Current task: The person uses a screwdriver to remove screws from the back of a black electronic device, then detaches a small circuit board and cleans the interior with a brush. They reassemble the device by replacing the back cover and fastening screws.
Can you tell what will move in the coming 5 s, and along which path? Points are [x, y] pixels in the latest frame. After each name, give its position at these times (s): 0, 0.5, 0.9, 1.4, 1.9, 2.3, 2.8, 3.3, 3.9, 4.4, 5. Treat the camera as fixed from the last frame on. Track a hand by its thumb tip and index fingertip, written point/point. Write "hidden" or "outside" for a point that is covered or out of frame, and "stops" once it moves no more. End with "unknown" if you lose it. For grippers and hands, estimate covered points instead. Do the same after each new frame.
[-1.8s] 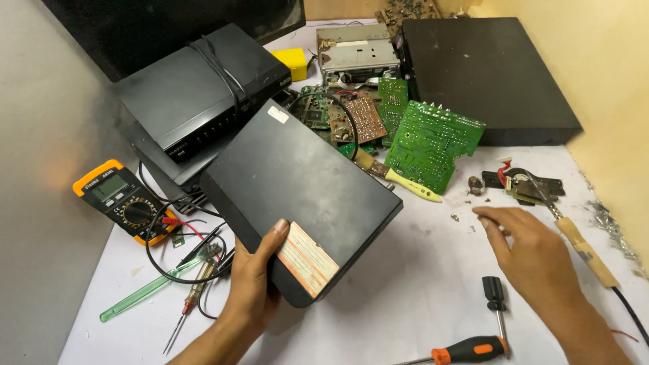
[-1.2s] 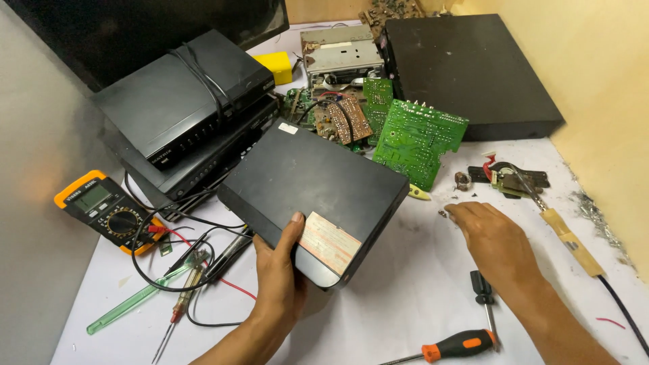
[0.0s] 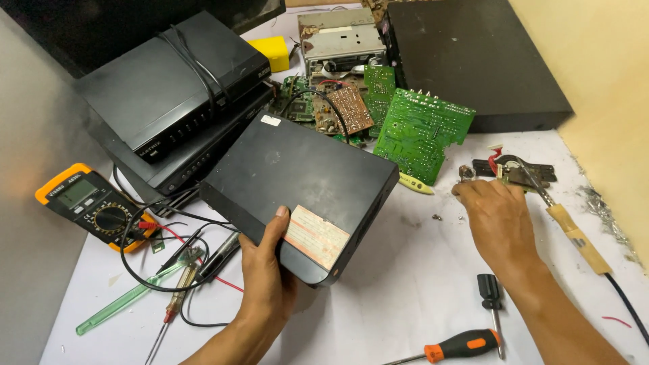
black set-top box with orange label: [299, 195] [300, 196] [315, 207] [321, 210] [322, 210] [319, 209] [318, 211] [320, 211] [317, 208] [307, 202] [308, 201]
stubby black screwdriver: [492, 302] [492, 302] [492, 302] [492, 302] [492, 302] [492, 302] [492, 302] [492, 302] [492, 302] [486, 287] [441, 243]
small metal screw: hidden [449, 195] [406, 221] [411, 225] [411, 224] [406, 221] [406, 222] [409, 222] hidden hidden [397, 215]
left hand: [282, 207]/[267, 207] [282, 211]/[269, 207] [296, 219]/[280, 213] [303, 227]/[284, 216] [305, 231]/[286, 221] [305, 230]/[285, 223] [304, 231]/[284, 224] [306, 232]/[286, 226] [306, 231]/[288, 226] [302, 222]/[282, 227] [301, 223]/[282, 223]
right hand: [464, 201]/[458, 198] [454, 199]/[452, 199] [415, 227]/[416, 218] [414, 226]/[418, 218] [417, 227]/[421, 219] [413, 224]/[415, 220] [413, 224]/[416, 220] [413, 225]/[419, 221] [449, 234]/[449, 227] [469, 292]/[489, 280] [440, 254]/[455, 243]

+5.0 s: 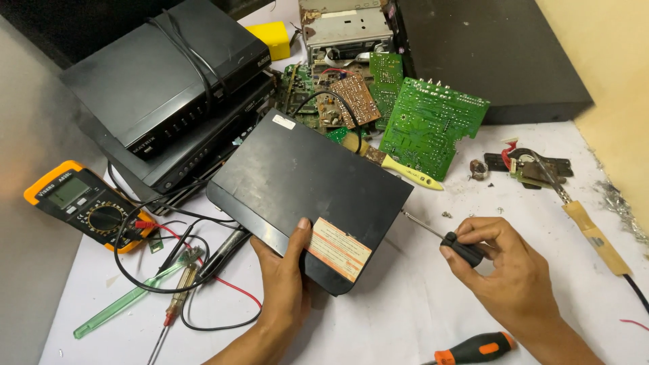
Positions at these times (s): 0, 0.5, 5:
stubby black screwdriver: [449, 241] [447, 242] [429, 229]
right hand: [448, 252]/[464, 240] [450, 248]/[459, 239] [440, 224]/[436, 208]

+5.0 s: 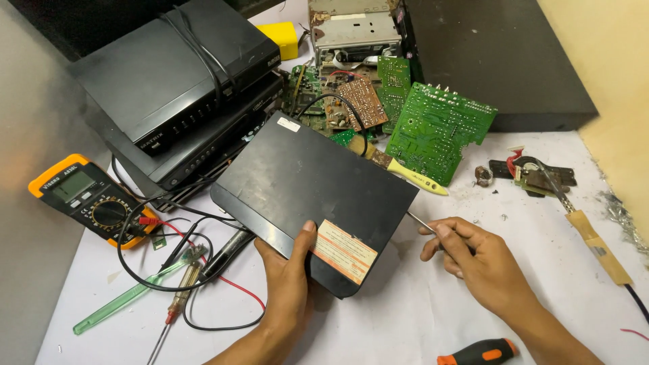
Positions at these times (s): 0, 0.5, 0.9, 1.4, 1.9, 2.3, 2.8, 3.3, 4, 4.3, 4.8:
stubby black screwdriver: [436, 233] [448, 239] [485, 227] [483, 227] [469, 222] [483, 224] [418, 289] [411, 288] [426, 279] [392, 288] [423, 288]
small metal screw: hidden hidden [452, 219] [452, 219] [449, 218] [458, 215] [380, 282] [377, 282] [392, 267] [392, 270] [391, 276]
right hand: [445, 229]/[441, 213] [449, 226]/[443, 211] [478, 218]/[468, 202] [468, 228]/[466, 214] [457, 224]/[459, 213] [464, 224]/[463, 213] [390, 288]/[384, 279] [389, 283]/[380, 278] [397, 277]/[396, 267] [390, 286]/[382, 281] [396, 283]/[397, 275]

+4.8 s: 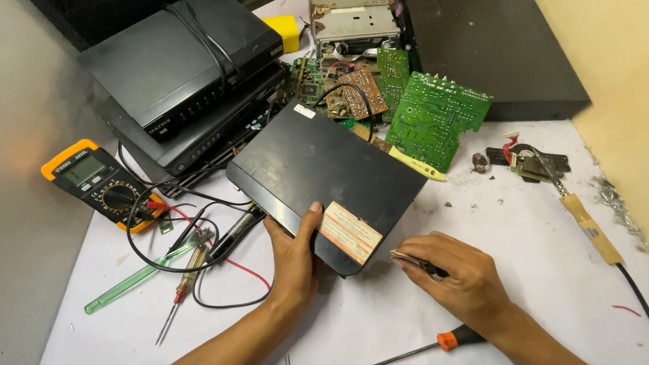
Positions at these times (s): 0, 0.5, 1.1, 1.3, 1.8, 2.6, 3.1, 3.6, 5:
stubby black screwdriver: [423, 265] [395, 267] [403, 266] [405, 264] [408, 263] [408, 259] [407, 261] [406, 261] [416, 266]
small metal screw: [392, 253] hidden hidden hidden hidden hidden hidden hidden [378, 246]
right hand: [397, 261]/[398, 253] [387, 259]/[383, 254] [384, 259]/[386, 256] [386, 258]/[388, 255] [382, 259]/[386, 250] [382, 258]/[387, 245] [383, 257]/[387, 248] [382, 258]/[387, 251] [407, 277]/[392, 245]

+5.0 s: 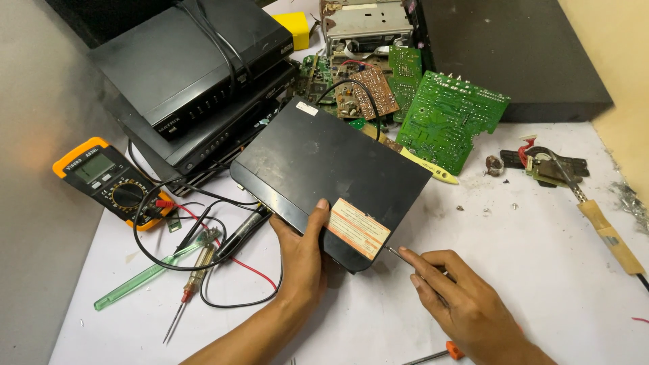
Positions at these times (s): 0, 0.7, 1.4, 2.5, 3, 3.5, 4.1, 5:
right hand: [417, 281]/[402, 248] [412, 283]/[405, 248] [421, 262]/[402, 266] [431, 256]/[414, 249] [424, 265]/[414, 266] [416, 272]/[413, 253] [409, 273]/[421, 265] [418, 274]/[405, 273]

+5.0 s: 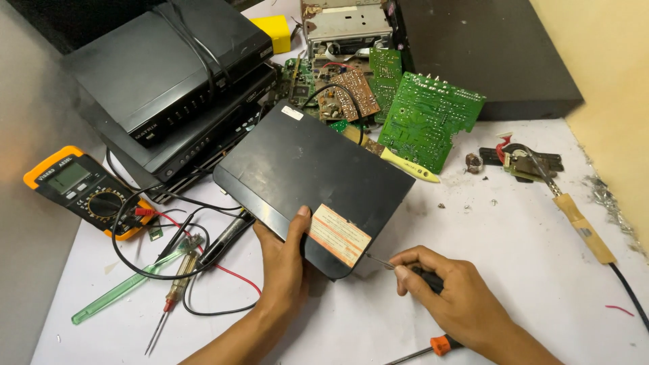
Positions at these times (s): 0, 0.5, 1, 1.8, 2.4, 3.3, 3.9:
black set-top box with orange label: [313, 187] [302, 183] [293, 276] [348, 184] [323, 214] [311, 197] [312, 191]
stubby black screwdriver: [418, 275] [476, 258] [466, 267] [453, 245] [416, 275] [457, 305] [501, 217]
orange and black screwdriver: [440, 345] [440, 345] [440, 345] [440, 345] [440, 345] [445, 325] [449, 325]
left hand: [301, 208]/[283, 205] [264, 203]/[260, 163] [230, 273]/[269, 210] [186, 182]/[273, 165] [334, 255]/[343, 283] [306, 220]/[328, 221] [310, 214]/[329, 220]
right hand: [403, 272]/[391, 271] [476, 235]/[469, 253] [448, 265]/[418, 243] [433, 248]/[425, 244] [398, 272]/[393, 260] [441, 318]/[435, 309] [483, 214]/[480, 204]

